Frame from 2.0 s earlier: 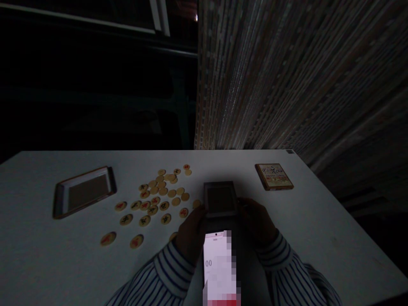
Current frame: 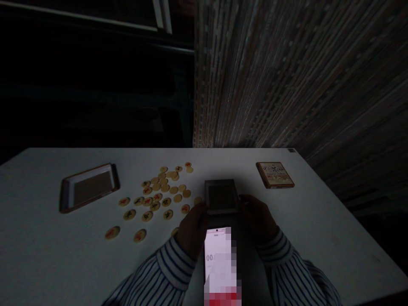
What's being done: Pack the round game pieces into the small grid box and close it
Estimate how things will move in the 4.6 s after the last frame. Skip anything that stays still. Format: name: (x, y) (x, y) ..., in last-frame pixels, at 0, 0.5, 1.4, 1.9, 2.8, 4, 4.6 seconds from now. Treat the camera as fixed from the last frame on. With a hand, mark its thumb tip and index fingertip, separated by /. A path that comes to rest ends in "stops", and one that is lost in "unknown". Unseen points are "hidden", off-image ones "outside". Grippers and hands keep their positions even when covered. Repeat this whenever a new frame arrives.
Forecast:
left hand: (206, 215)/(209, 207) (205, 214)/(209, 207) (148, 218)/(147, 209) (180, 203)/(183, 195) (165, 205)/(170, 197) (181, 210)/(185, 203) (196, 211)/(198, 205)
right hand: (240, 203)/(237, 197) (240, 204)/(236, 197) (243, 200)/(240, 193) (226, 197)/(224, 198) (184, 215)/(185, 210) (185, 217)/(184, 211) (198, 219)/(195, 212)

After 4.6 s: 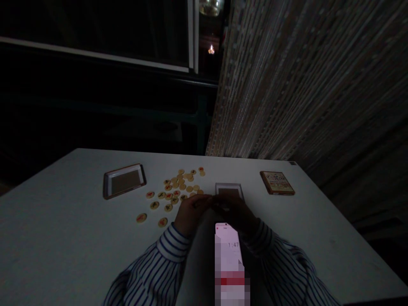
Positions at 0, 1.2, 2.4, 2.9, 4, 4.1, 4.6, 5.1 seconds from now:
left hand: (212, 201)/(213, 198) (229, 199)/(231, 199) (216, 206)/(219, 202) (221, 209)/(224, 205) (221, 210)/(225, 210) (221, 210)/(224, 210) (221, 210)/(225, 208) (221, 211)/(223, 210)
right hand: (214, 207)/(210, 202) (232, 206)/(230, 198) (245, 201)/(241, 196) (244, 204)/(240, 199) (242, 206)/(241, 206) (243, 206)/(242, 206) (244, 202)/(243, 204) (244, 203)/(244, 205)

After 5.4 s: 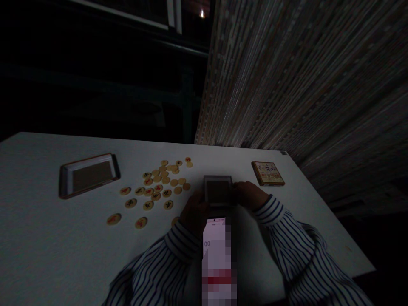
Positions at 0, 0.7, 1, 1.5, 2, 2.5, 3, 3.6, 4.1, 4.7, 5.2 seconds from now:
left hand: (209, 205)/(212, 204) (209, 205)/(212, 204) (209, 206)/(210, 203) (222, 199)/(226, 200) (232, 200)/(233, 202) (234, 200)/(234, 203) (233, 200)/(234, 203) (219, 195)/(221, 196) (204, 208)/(206, 201) (204, 206)/(210, 201) (185, 202)/(187, 195)
right hand: (234, 197)/(233, 198) (234, 197)/(234, 199) (236, 197)/(235, 199) (238, 206)/(235, 196) (236, 205)/(232, 196) (236, 204)/(231, 196) (236, 204)/(232, 198) (235, 203)/(231, 195) (235, 203)/(230, 196) (235, 202)/(231, 196) (244, 200)/(242, 190)

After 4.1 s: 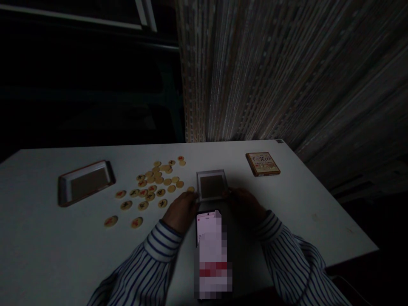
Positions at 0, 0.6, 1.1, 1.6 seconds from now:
left hand: (196, 204)/(200, 197) (197, 202)/(203, 197) (175, 200)/(179, 193) (125, 205)/(129, 199)
right hand: (228, 196)/(224, 190) (228, 195)/(224, 190) (237, 192)/(234, 183) (239, 188)/(237, 181)

